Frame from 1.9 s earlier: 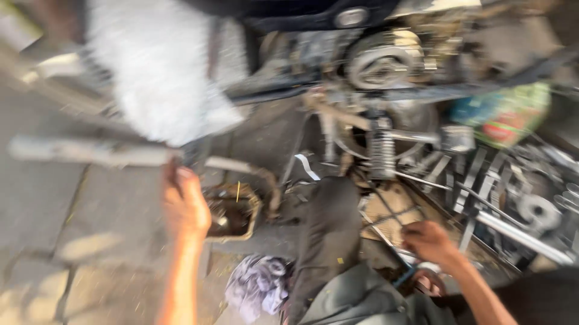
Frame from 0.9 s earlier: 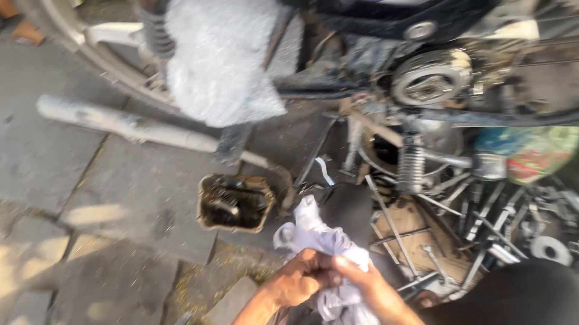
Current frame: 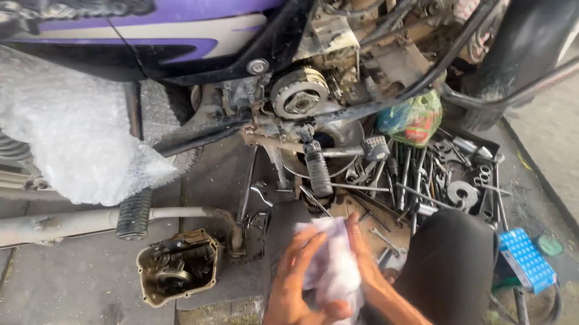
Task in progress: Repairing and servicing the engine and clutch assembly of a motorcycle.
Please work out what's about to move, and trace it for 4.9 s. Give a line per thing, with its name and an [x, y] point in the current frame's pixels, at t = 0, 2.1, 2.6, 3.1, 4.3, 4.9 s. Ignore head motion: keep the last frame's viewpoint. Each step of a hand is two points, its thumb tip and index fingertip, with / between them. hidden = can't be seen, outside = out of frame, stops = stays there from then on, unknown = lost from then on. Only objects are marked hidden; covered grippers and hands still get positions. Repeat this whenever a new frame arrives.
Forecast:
small dark metal engine plate: hidden [183, 271] [158, 263] [178, 251] [324, 117] [298, 112]
left hand: [322, 286]/[326, 251] [181, 257]/[172, 262] [135, 271]/[139, 273] [166, 268]/[183, 261] [239, 284]/[248, 277] [239, 282]/[246, 288]

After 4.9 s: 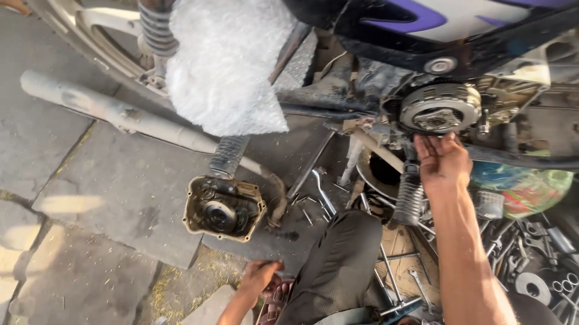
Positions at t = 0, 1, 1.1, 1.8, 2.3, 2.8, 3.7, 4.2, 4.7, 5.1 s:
left hand: [280, 261]/[282, 268] [284, 215]/[286, 212] [285, 217]/[286, 214] [287, 222]/[287, 213] [288, 223]/[288, 217] [330, 237]/[329, 232] [427, 193]/[420, 185] [426, 143]/[419, 143] stops
right hand: [450, 133]/[443, 128] [435, 133]/[432, 125] [434, 133]/[432, 126] [437, 132]/[434, 128] [439, 138]/[439, 130] [447, 161]/[456, 157] [493, 215]/[481, 214] [483, 152]/[481, 148] [474, 147]/[474, 140] [474, 146]/[475, 138]

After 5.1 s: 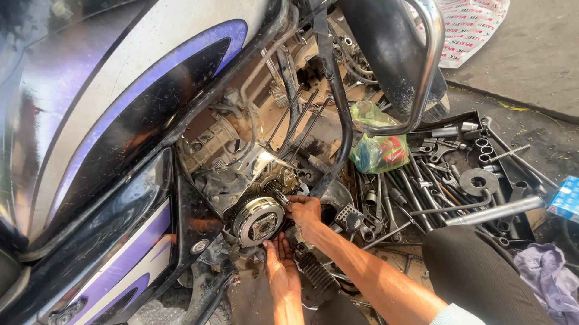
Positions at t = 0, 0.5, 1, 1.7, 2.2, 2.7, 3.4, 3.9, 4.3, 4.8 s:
left hand: [265, 242]/[274, 236] [262, 241]/[271, 234] [263, 242]/[271, 234] [262, 243]/[270, 234] [263, 243]/[271, 234] [263, 244]/[270, 235] [264, 245]/[270, 235] [263, 245]/[269, 235] [274, 248]/[271, 242] outside
right hand: [289, 205]/[286, 200] [284, 203]/[289, 198] [290, 203]/[286, 204] [289, 205]/[288, 203] [289, 206]/[285, 209] [291, 206]/[287, 206] [291, 207]/[290, 203] [290, 207]/[287, 207] [289, 214]/[292, 212] [265, 257]/[283, 234]

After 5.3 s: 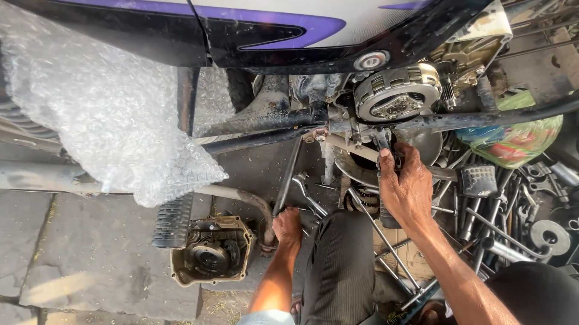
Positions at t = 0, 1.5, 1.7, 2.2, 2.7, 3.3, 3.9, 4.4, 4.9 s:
left hand: [291, 216]/[293, 215] [383, 193]/[383, 188] [360, 159]/[357, 151] [352, 118]/[364, 116] [343, 114]/[360, 119] [352, 120]/[370, 127] [355, 120]/[360, 120] [357, 117]/[365, 118] [357, 115]/[361, 114]
right hand: [382, 150]/[399, 148] [413, 192]/[405, 180] [437, 155]/[434, 145] [401, 136]/[421, 121] [414, 139]/[426, 119] [405, 130]/[421, 118] stops

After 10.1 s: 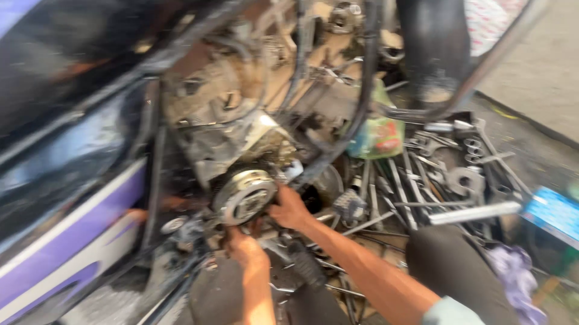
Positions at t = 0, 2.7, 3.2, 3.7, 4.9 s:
lavender cloth rag: [514, 282] outside outside hidden outside
right hand: [264, 207]/[266, 187] outside outside [400, 273]/[396, 277] [418, 232]/[417, 242]

